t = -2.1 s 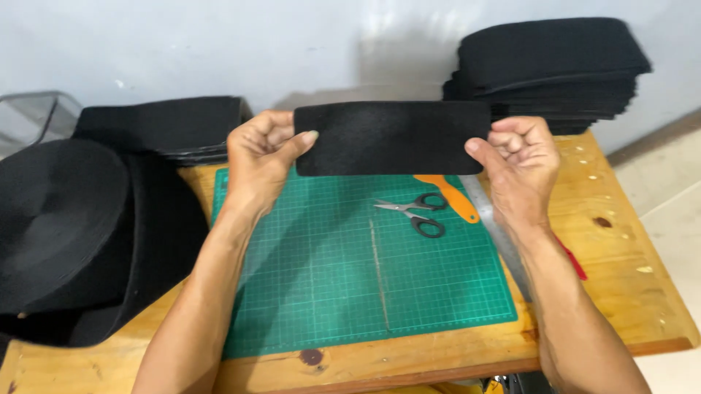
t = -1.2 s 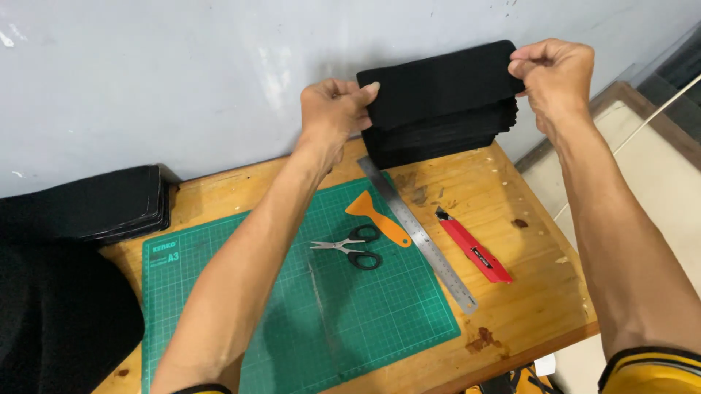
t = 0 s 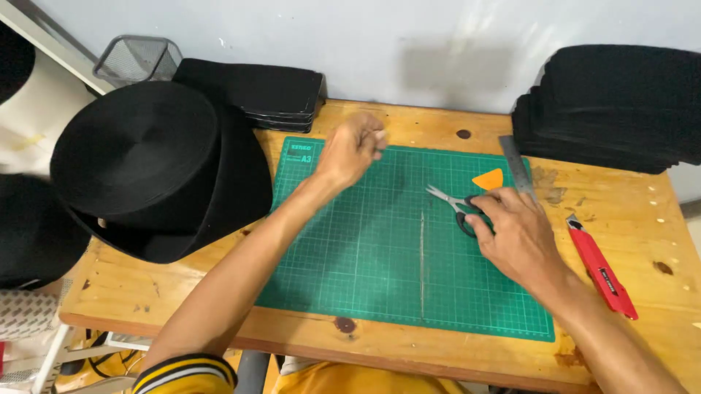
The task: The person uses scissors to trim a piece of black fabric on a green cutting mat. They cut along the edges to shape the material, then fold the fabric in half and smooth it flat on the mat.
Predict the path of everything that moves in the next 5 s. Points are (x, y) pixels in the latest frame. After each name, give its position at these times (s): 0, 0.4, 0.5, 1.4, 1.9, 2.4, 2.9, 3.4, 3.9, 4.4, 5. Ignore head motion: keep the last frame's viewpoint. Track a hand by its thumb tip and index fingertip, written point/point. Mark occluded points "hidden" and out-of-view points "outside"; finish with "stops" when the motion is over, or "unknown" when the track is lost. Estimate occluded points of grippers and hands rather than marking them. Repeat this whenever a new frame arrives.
black-handled scissors: (458, 207) (471, 177) (473, 180) (482, 188) stops
orange plastic scraper: (491, 182) (512, 170) (512, 170) (520, 195) stops
large black fabric roll: (153, 164) (153, 164) (155, 165) (154, 155) (161, 159) (157, 167) (209, 188) stops
long black fabric strip: (225, 208) (225, 208) (225, 208) (279, 244) (331, 254) (380, 278) (393, 288) (369, 276) (377, 268) (368, 272) (375, 252)
left hand: (377, 133)/(382, 128) (288, 170)/(262, 135) (251, 170)/(211, 135) (318, 273)/(347, 253) (234, 209)/(246, 170) (242, 124)/(189, 104) (335, 284)/(332, 232) (298, 300)/(313, 244) (298, 290)/(311, 241) (350, 281)/(361, 230) (352, 225)/(346, 224)
right hand: (471, 218)/(473, 203) (480, 192)/(490, 183) (482, 196)/(492, 180) (387, 236)/(390, 206) (407, 267)/(405, 263) (539, 300)/(535, 290) (549, 301)/(549, 297) (515, 297)/(521, 292) (508, 281)/(514, 282) (511, 283)/(512, 281) (519, 264)/(514, 228)

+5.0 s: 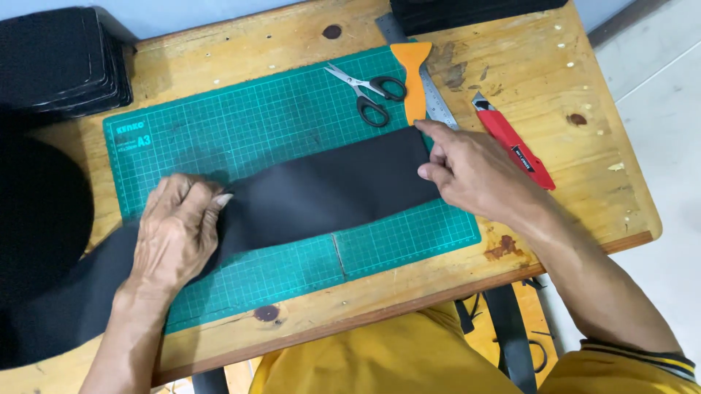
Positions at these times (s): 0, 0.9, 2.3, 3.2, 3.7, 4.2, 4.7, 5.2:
long black fabric strip: (285, 206) (288, 202) (266, 204) (271, 198) (272, 197) (274, 197) (277, 195) (274, 200)
left hand: (226, 197)/(221, 197) (257, 209)/(229, 157) (408, 200)/(399, 146) (407, 197)/(407, 143) (418, 202)/(417, 144) stops
right hand: (425, 170)/(411, 129) (422, 180)/(420, 176) (428, 197)/(426, 148) (436, 192)/(423, 143) (438, 204)/(421, 144) (438, 207)/(424, 142) (441, 186)/(429, 141) (435, 200)/(420, 150)

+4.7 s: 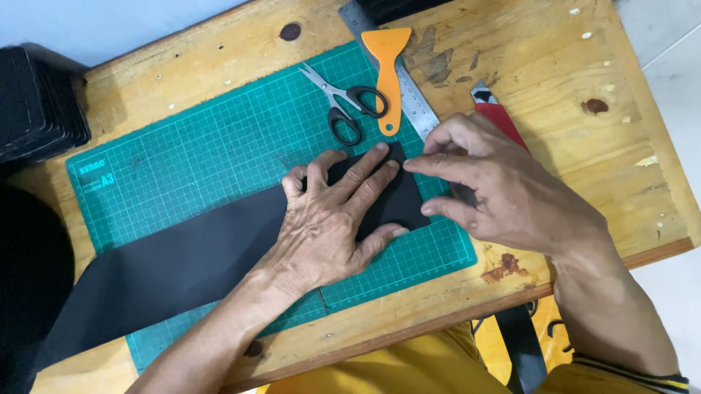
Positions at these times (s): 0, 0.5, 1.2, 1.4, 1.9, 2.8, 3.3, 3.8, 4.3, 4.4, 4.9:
long black fabric strip: (235, 243) (236, 245) (236, 244) (236, 243) (238, 244) (235, 243) (210, 260) (266, 239) (245, 245) (245, 245) (239, 248)
left hand: (403, 231)/(394, 164) (402, 231)/(392, 163) (402, 230)/(393, 162) (402, 230)/(393, 163) (402, 231)/(392, 163) (401, 230)/(392, 162) (348, 251)/(342, 185) (250, 287)/(247, 223) (208, 296)/(201, 242) (207, 297)/(199, 242) (197, 296)/(198, 241)

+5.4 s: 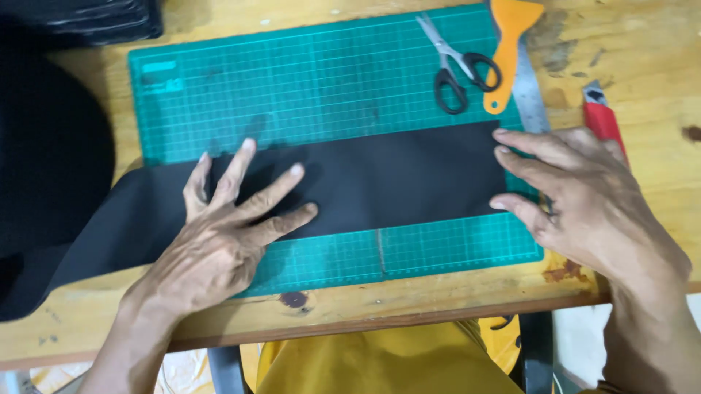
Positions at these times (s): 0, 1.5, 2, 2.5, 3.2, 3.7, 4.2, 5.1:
long black fabric strip: (323, 186) (326, 189) (325, 186) (293, 188) (314, 193) (310, 195) (310, 196) (319, 190)
left hand: (257, 233)/(313, 210) (493, 210)/(488, 196) (473, 211)/(496, 198) (402, 222)/(421, 189) (270, 229)/(282, 193) (268, 230)/(281, 194) (267, 230)/(281, 194) (277, 247)/(285, 191)

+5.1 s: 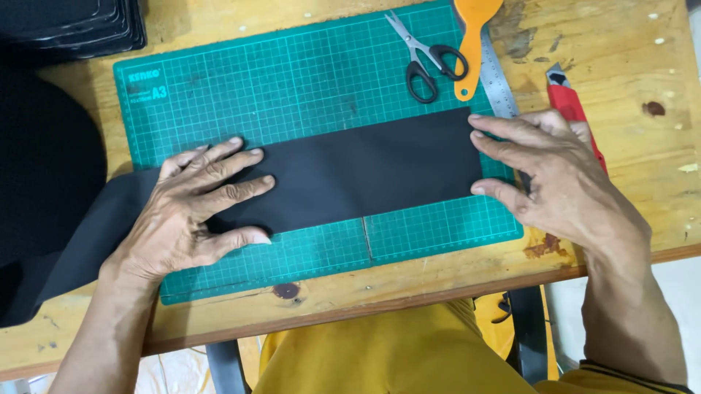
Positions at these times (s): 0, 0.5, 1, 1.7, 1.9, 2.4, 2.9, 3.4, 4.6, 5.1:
long black fabric strip: (301, 183) (302, 181) (300, 184) (296, 183) (299, 182) (277, 190) (291, 185) (299, 184) (314, 178) (311, 181)
left hand: (264, 240)/(269, 185) (268, 238)/(271, 184) (266, 237)/(270, 184) (262, 235)/(267, 183) (259, 219)/(267, 185) (413, 224)/(423, 159) (350, 202)/(355, 146) (276, 206)/(271, 148) (285, 227)/(287, 164) (284, 227)/(286, 165)

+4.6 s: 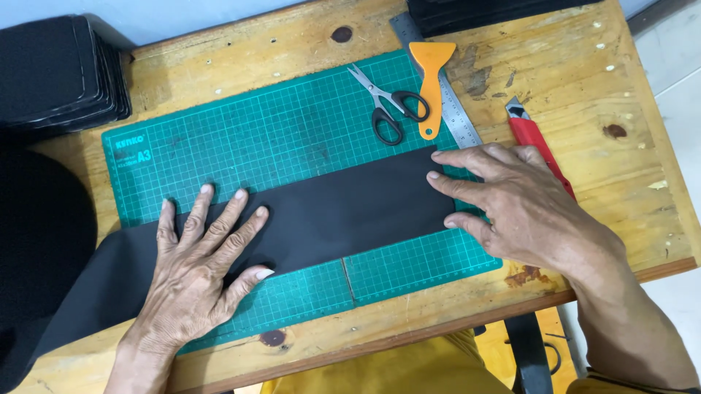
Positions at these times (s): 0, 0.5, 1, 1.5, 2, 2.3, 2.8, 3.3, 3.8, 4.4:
steel ruler: (458, 120) (458, 120) (458, 120) (458, 120) (458, 120) (458, 120) (458, 120) (458, 120) (465, 130) (530, 163)
long black fabric strip: (290, 224) (288, 227) (286, 227) (288, 225) (286, 227) (279, 229) (274, 230) (265, 229) (255, 237) (255, 237)
left hand: (265, 274)/(263, 213) (264, 274)/(262, 214) (262, 272)/(260, 213) (264, 272)/(261, 213) (255, 273)/(259, 216) (239, 277)/(246, 227) (236, 280)/(236, 237) (242, 278)/(241, 233) (237, 282)/(237, 238) (238, 283)/(238, 239)
right hand: (449, 224)/(431, 184) (451, 223)/(432, 182) (452, 223)/(431, 185) (453, 223)/(432, 183) (451, 219)/(435, 182) (457, 218)/(437, 173) (448, 221)/(431, 180) (451, 202)/(438, 166) (462, 151)/(481, 129) (530, 163)/(526, 167)

